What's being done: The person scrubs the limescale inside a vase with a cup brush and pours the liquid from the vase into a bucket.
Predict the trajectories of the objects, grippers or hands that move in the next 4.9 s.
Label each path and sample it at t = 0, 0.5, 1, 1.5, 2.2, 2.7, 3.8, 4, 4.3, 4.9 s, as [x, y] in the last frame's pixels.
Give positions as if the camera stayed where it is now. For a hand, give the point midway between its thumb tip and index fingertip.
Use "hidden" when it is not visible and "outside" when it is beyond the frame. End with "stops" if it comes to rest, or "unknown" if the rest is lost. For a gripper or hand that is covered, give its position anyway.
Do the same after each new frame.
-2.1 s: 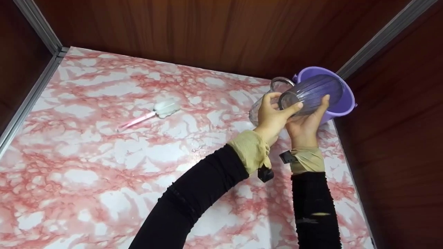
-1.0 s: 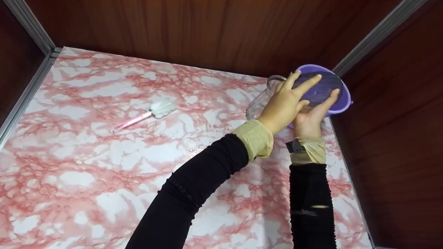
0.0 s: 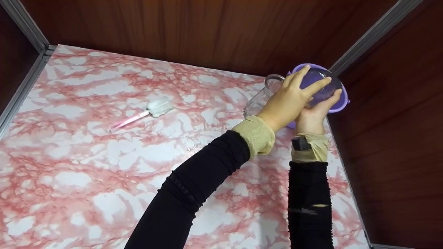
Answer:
purple-tinted ribbed glass vase: [318, 86] [313, 91] [312, 96] [304, 93] [250, 102] [231, 112] [218, 113] [215, 110] [213, 105] [211, 94]
left hand: [324, 88] [312, 93] [290, 100] [270, 108] [238, 113] [232, 110] [219, 112] [216, 109] [213, 103] [210, 94]
right hand: [331, 81] [323, 81] [313, 86] [301, 94] [254, 110] [237, 118] [222, 118] [221, 115] [218, 110] [215, 101]

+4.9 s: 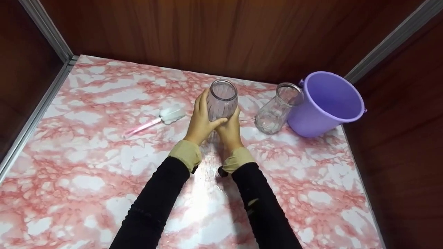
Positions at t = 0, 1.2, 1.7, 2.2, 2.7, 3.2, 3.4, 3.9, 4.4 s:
purple-tinted ribbed glass vase: [221, 102] [219, 93] stops
clear flared glass vase: [278, 109] [278, 109] [278, 109] [278, 109] [276, 106] [273, 110] [269, 115] [259, 123] [247, 126]
left hand: [221, 102] [218, 93] [218, 93] [218, 93] [219, 95] [216, 95] [212, 100] [216, 117] [236, 126]
right hand: [226, 109] [226, 104] [255, 113] [288, 113] [283, 109] [278, 113] [273, 117] [260, 122] [248, 128]

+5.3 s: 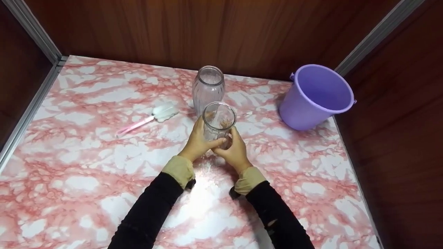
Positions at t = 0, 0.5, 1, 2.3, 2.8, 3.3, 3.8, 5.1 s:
pink-handled sponge cup brush: [151, 118] [151, 118] [151, 118] [150, 119] [150, 119] [148, 115] [147, 109] [167, 94]
left hand: [221, 123] [216, 124] [214, 124] [147, 119] [133, 124] [130, 113] [123, 101] [122, 79]
right hand: [221, 133] [214, 129] stops

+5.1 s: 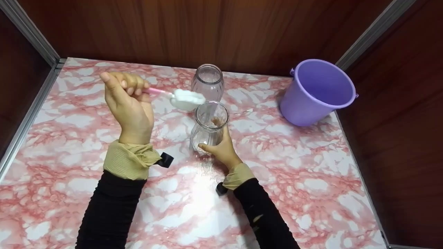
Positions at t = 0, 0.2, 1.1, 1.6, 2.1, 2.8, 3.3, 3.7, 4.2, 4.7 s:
pink-handled sponge cup brush: [165, 94] [173, 95] [199, 106] [204, 108] [207, 113] [206, 118] [210, 120] [213, 120] stops
left hand: [119, 80] [128, 80] [191, 86] [206, 89] [214, 99] [214, 104] [219, 110] [222, 109] [222, 104] [222, 104]

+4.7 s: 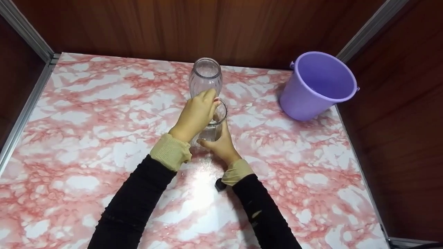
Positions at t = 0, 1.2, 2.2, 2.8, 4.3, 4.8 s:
left hand: [220, 99] [223, 102] [221, 100] [221, 102] [222, 104] [223, 108]

